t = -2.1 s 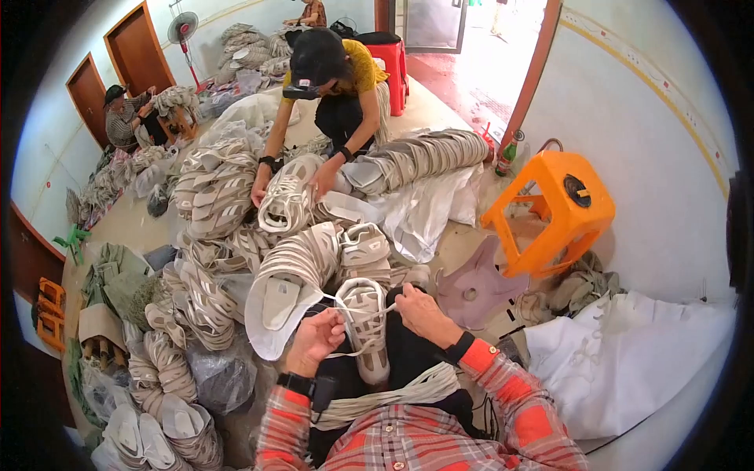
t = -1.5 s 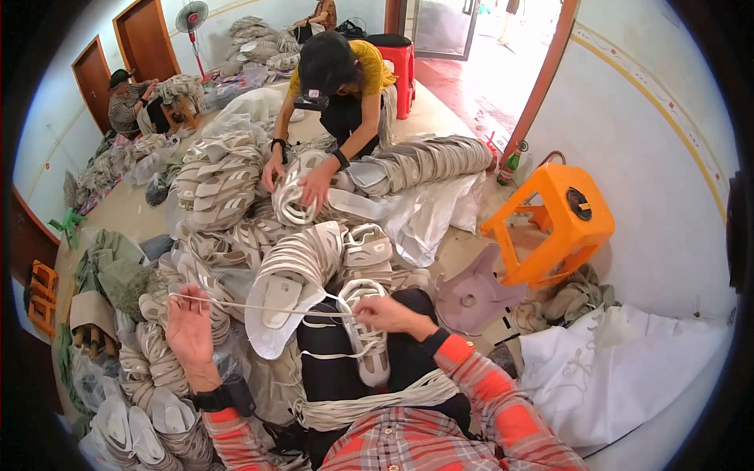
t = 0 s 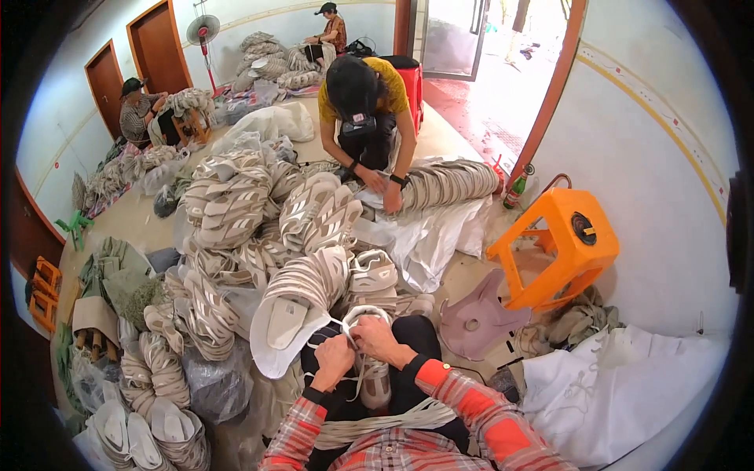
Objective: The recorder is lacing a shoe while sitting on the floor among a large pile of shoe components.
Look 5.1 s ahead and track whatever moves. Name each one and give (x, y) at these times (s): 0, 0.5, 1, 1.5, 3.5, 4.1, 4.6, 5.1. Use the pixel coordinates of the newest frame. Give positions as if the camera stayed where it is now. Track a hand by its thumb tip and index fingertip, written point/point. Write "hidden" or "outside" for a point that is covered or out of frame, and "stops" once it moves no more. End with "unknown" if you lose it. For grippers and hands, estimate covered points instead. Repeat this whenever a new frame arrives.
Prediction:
flat cream shoelace: (357, 351) (356, 343) (370, 349) (364, 355) (359, 370) (359, 365) stops
left hand: (348, 341)/(345, 343) (303, 351)/(309, 348) (348, 351)/(346, 349) (361, 380)/(355, 374) (143, 366)/(145, 359) (354, 368)/(351, 371) (356, 372)/(351, 376) (361, 374)/(353, 374)
right hand: (357, 341)/(354, 336) (382, 321)/(384, 320) (436, 299)/(434, 296) (430, 314)/(425, 310) outside (369, 379)/(368, 366) (372, 382)/(364, 364) (368, 365)/(363, 362)

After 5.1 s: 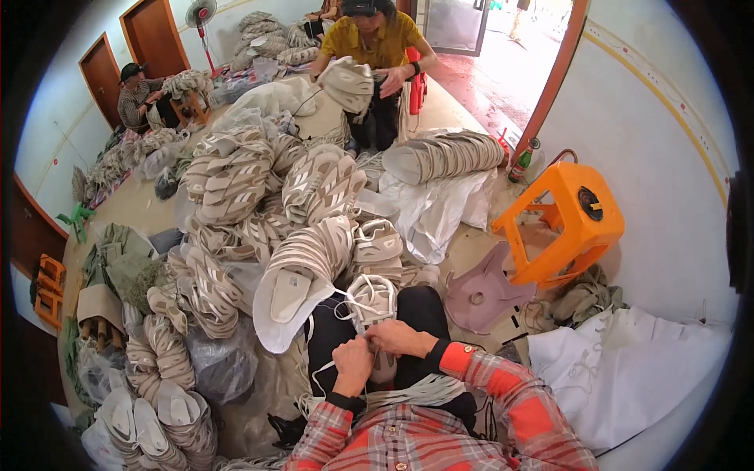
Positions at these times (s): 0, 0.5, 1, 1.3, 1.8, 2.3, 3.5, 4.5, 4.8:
flat cream shoelace: (363, 337) (384, 320) (399, 325) (423, 333) (395, 330) (383, 325) (387, 322) (334, 333) (352, 354)
left hand: (368, 347)/(360, 347) (378, 348)/(368, 347) (350, 351)/(350, 362) (367, 346)/(366, 339) (381, 338)/(379, 324) (382, 340)/(388, 326) (378, 325)/(375, 323) (75, 323)/(75, 317) (259, 328)/(264, 321)
right hand: (375, 337)/(369, 334) (406, 300)/(410, 298) (522, 273)/(521, 270) (665, 257)/(668, 251) (420, 322)/(417, 316) (396, 333)/(397, 329) (400, 340)/(402, 336) (366, 334)/(364, 331) (361, 352)/(359, 350)

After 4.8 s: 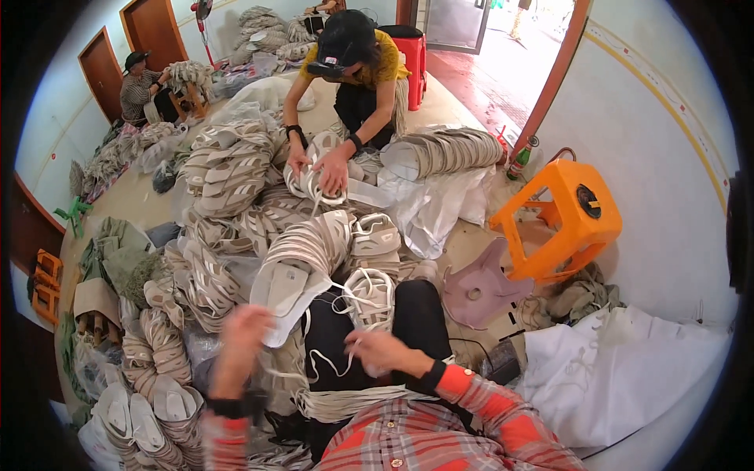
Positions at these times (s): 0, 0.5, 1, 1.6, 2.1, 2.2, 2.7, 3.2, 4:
flat cream shoelace: (348, 349) (357, 327) (357, 323) (364, 321) (370, 317) (388, 313) (421, 322) (382, 324) (370, 312)
left hand: (254, 321)/(259, 314) (351, 325)/(349, 324) (354, 327)/(350, 327) (343, 346)/(341, 348) (289, 335)/(294, 322) (345, 341)/(352, 334) (387, 325)/(392, 316) unknown
right hand: (357, 347)/(354, 344) (369, 336)/(364, 321) (368, 332)/(360, 317) (396, 300)/(401, 297) (460, 277)/(457, 278) (555, 258)/(558, 251) (690, 269)/(692, 261) (537, 224)/(535, 222) (461, 301)/(460, 300)

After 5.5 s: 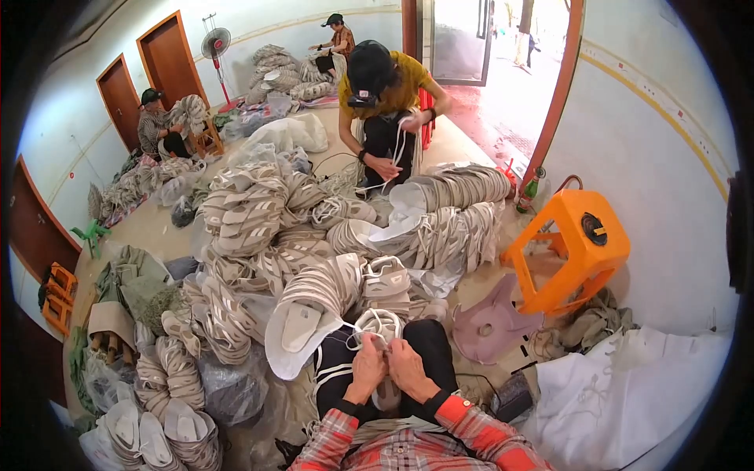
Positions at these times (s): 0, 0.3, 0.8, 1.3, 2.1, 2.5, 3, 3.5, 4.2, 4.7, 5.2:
flat cream shoelace: (379, 343) (380, 342) (395, 348) (387, 352) (392, 350) (390, 349) (390, 346) (393, 351) (370, 346) (364, 360) (366, 346)
left hand: (383, 351)/(374, 337) (375, 350)/(370, 334) (392, 389)/(391, 388) (360, 384)/(363, 375) (388, 362)/(387, 356) (384, 357)/(381, 347) (386, 351)/(393, 345) (387, 347)/(386, 347) (193, 322)/(195, 313) (231, 335)/(236, 328) (363, 351)/(359, 354)
right hand: (390, 354)/(393, 346) (386, 350)/(393, 342) (489, 342)/(494, 337) (443, 345)/(449, 345) (413, 353)/(412, 349) (403, 355)/(403, 350) (404, 350)/(401, 342) (409, 356)/(408, 350) (408, 361)/(409, 356) (347, 393)/(346, 390) (380, 347)/(381, 343)

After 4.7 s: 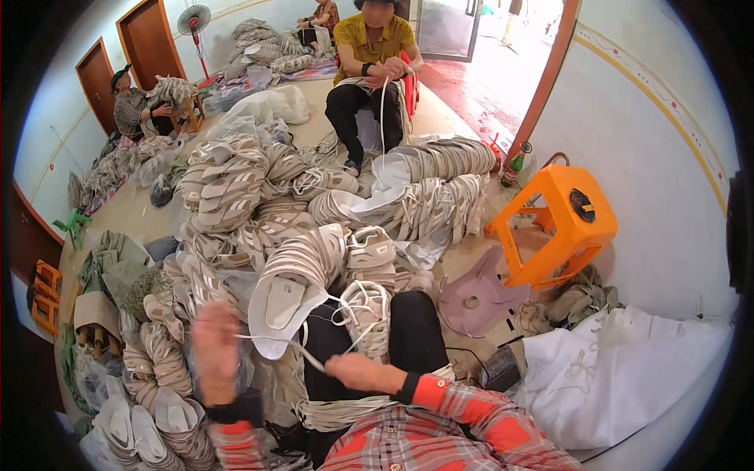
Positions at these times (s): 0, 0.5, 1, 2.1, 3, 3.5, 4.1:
flat cream shoelace: (352, 336) (353, 321) (351, 318) (363, 319) (405, 307) (394, 335) (375, 322)
left hand: (214, 316)/(219, 308) (350, 327)/(347, 329) (351, 331)/(346, 331) (322, 332)/(322, 322) (372, 319)/(372, 315) (426, 361)/(436, 350) (360, 323)/(363, 319)
right hand: (336, 372)/(335, 368) (368, 322)/(368, 318) (362, 321)/(352, 319) (441, 254)/(440, 256) (556, 239)/(552, 235) (463, 292)/(462, 287) (397, 321)/(394, 315)

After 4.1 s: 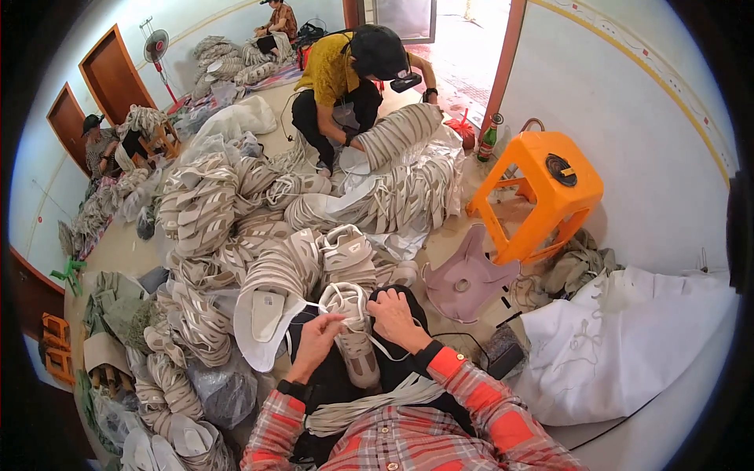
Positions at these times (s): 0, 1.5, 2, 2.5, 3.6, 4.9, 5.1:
flat cream shoelace: (356, 323) (342, 321) (340, 324) (331, 322) (353, 322) (356, 316) (347, 321)
left hand: (339, 326)/(342, 321) (281, 293)/(290, 295) (263, 327)/(270, 324) (233, 350)/(234, 348) (344, 294)/(336, 298) (266, 332)/(237, 317) (259, 339)/(247, 333)
right hand: (378, 318)/(375, 312) (388, 317)/(388, 310) (383, 337)/(385, 332) (369, 322)/(372, 318) (366, 350)/(362, 342) (355, 297)/(367, 288) (352, 303)/(358, 288)

